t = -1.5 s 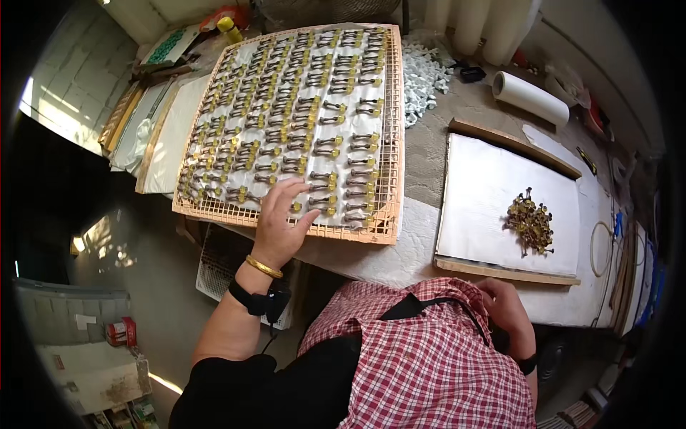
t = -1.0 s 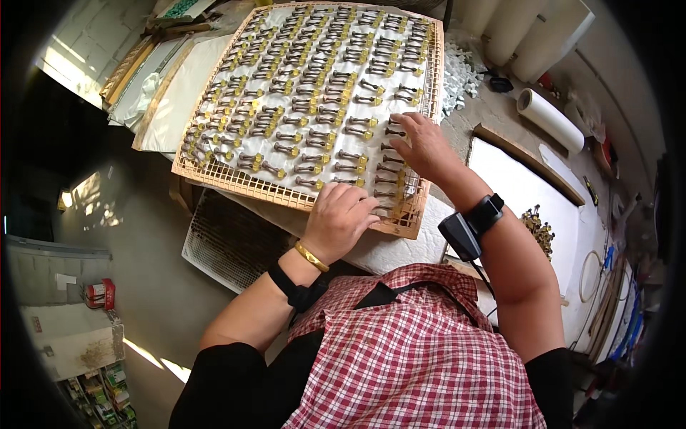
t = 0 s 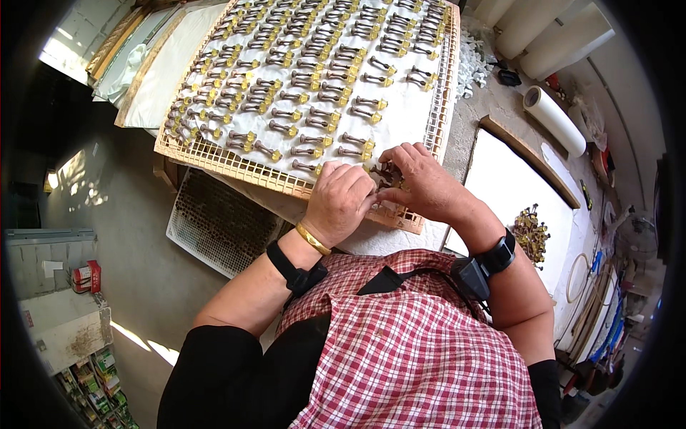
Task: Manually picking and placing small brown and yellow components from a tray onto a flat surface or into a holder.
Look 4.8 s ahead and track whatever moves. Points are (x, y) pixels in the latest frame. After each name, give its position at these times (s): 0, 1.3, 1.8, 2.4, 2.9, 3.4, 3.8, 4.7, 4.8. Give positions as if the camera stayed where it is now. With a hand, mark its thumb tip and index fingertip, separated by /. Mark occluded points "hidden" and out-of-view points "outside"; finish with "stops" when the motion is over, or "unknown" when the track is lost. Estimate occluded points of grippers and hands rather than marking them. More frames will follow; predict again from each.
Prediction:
bunch of brown and yellow components: (388, 175) (387, 194) (398, 198) (404, 194) (381, 200) (393, 217) (446, 174) (373, 197) (372, 196)
small bunch of brown and yellow components: (356, 150) (361, 181) (357, 178) (349, 142) (369, 179) (371, 184) (371, 179) hidden hidden
left hand: (373, 192)/(370, 190) (343, 182)/(370, 157) (347, 183)/(365, 165) (361, 149)/(355, 133) (367, 185)/(368, 170) (366, 191)/(378, 169) (372, 163)/(382, 157) (361, 153)/(394, 157) (355, 159)/(384, 154)
right hand: (385, 194)/(387, 161) (387, 212)/(384, 184) (391, 211)/(393, 183) (394, 207)/(398, 176) (382, 209)/(379, 193) (394, 224)/(391, 209) (428, 191)/(433, 159) (365, 245)/(364, 170) (372, 207)/(373, 150)

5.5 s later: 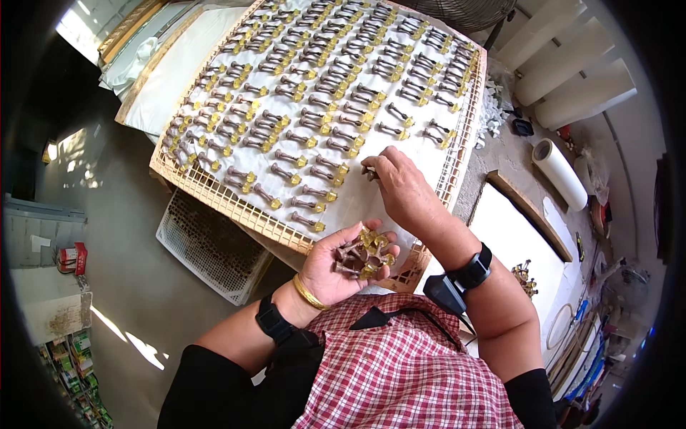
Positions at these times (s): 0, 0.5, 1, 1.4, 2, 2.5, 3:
small bunch of brown and yellow components: (371, 172) (433, 131) (431, 127) (439, 138) (440, 140) (395, 123) (382, 166)
right hand: (383, 180)/(371, 163) (432, 141)/(436, 120) (430, 135)/(433, 122) (445, 147)/(442, 132) (442, 149)/(434, 134) (398, 132)/(395, 113) (382, 179)/(382, 151)

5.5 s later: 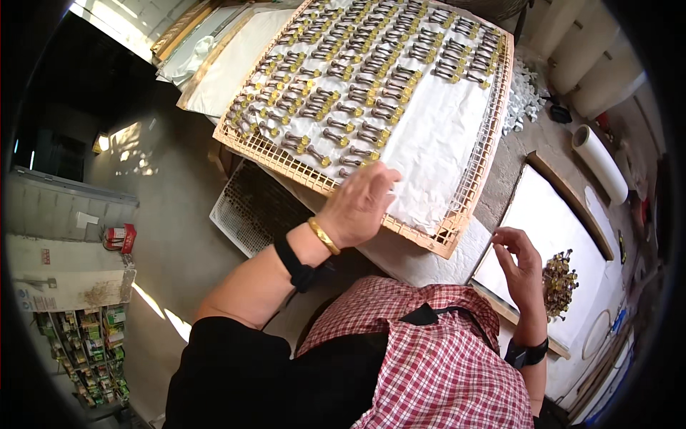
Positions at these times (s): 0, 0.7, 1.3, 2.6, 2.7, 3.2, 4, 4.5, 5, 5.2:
large bunch of brown and yellow components: (375, 134) (375, 134) (364, 150) (393, 99) (393, 96) (397, 99) (392, 59) (417, 72) (417, 77) (421, 80)
left hand: (396, 198)/(404, 182) (348, 165)/(387, 132) (360, 171)/(381, 160) (397, 115)/(410, 102) (393, 121)/(409, 104) (384, 133)/(408, 115) (398, 79)/(406, 76) (415, 85)/(432, 84) stops
right hand: (495, 247)/(495, 231) (466, 249)/(469, 228) (432, 222)/(437, 197) (427, 228)/(437, 206) (428, 227)/(437, 205) (426, 230)/(435, 206) (490, 166)/(496, 152) (475, 90)/(478, 56) (474, 89)/(474, 75) (476, 91)/(474, 78)

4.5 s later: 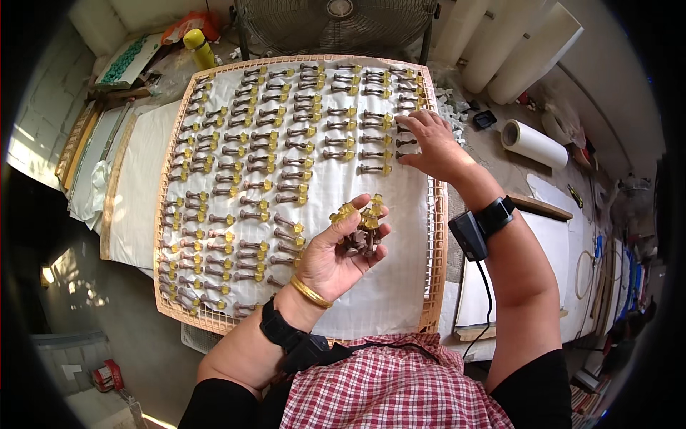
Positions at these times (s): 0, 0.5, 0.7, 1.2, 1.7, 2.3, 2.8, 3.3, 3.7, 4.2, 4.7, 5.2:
large bunch of brown and yellow components: (359, 225) (356, 221) (362, 221) (337, 234) (349, 227) (349, 228) (346, 224) (342, 223) (339, 224) (338, 222) (325, 228) (337, 225)
left hand: (351, 216)/(366, 198) (347, 208)/(361, 199) (346, 205)/(362, 198) (333, 198)/(361, 191) (331, 201)/(352, 193) (329, 202)/(352, 191) (322, 198)/(347, 188) (317, 197)/(340, 183) (316, 200)/(337, 186) (313, 197)/(336, 183) (304, 202)/(328, 188) (310, 201)/(333, 187)
right hand: (405, 160)/(399, 118) (405, 163)/(401, 146) (409, 168)/(403, 153) (348, 254)/(326, 229) (372, 167)/(361, 112) (378, 161)/(366, 145) (351, 212)/(333, 188) (348, 154)/(338, 113) (340, 156)/(326, 131) (348, 156)/(334, 140) (330, 234)/(311, 195) (419, 109)/(397, 75)

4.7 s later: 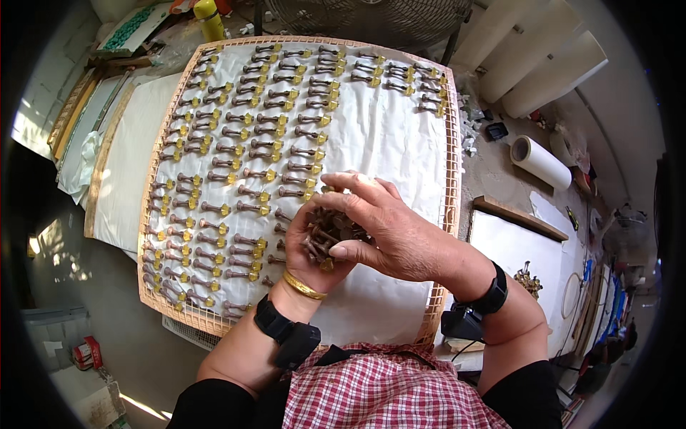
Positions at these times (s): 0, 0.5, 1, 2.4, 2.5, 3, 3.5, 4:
large bunch of brown and yellow components: (330, 231) (345, 230) (347, 233) (348, 235) stops
small bunch of brown and yellow components: (431, 91) (429, 92) (425, 89) (430, 84) (428, 83) (429, 81) (433, 69) (445, 56)
left hand: (309, 199)/(337, 186) (318, 200)/(345, 187) (323, 201)/(350, 190) unknown
right hand: (339, 241)/(322, 194) (438, 112)/(420, 74) (439, 95)/(422, 73) (434, 90)/(434, 82) (432, 91)/(430, 79) (437, 88)/(427, 74) (436, 71)/(431, 63) (432, 57)/(436, 55)

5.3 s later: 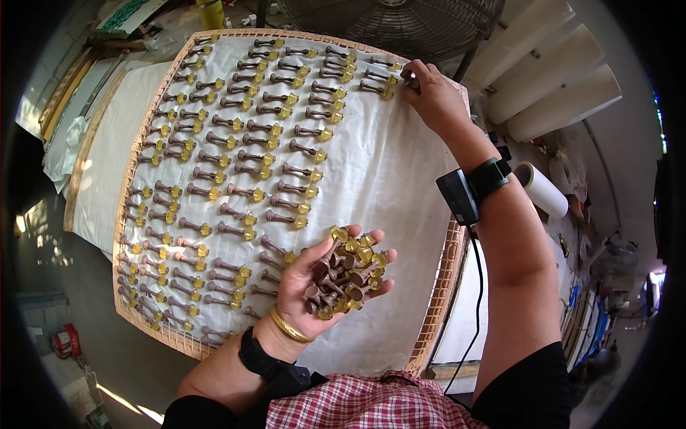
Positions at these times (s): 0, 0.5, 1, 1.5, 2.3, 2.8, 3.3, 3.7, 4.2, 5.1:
large bunch of brown and yellow components: (345, 272) (344, 274) (347, 274) (346, 274) (348, 275) (347, 271) (347, 280) (337, 288) (344, 335) (474, 368)
small bunch of brown and yellow components: (413, 82) (441, 69) (377, 79) (376, 66) (391, 50) (388, 47) (463, 106) (494, 244) (466, 350) (512, 338)
left hand: (326, 238)/(359, 228) (326, 240)/(360, 229) (329, 239)/(360, 229) (330, 240)/(361, 230) (331, 241)/(362, 231) (330, 238)/(362, 227) (327, 243)/(362, 233) (317, 243)/(353, 235) (333, 300)/(369, 294) (483, 348)/(491, 350)
right hand: (407, 92)/(407, 73) (425, 74)/(431, 62) (376, 87)/(374, 66) (380, 75)/(375, 55) (382, 64)/(385, 45) (383, 59)/(385, 43) (459, 83)/(457, 89) (504, 225)/(498, 225) (474, 338)/(471, 338) (507, 337)/(511, 330)

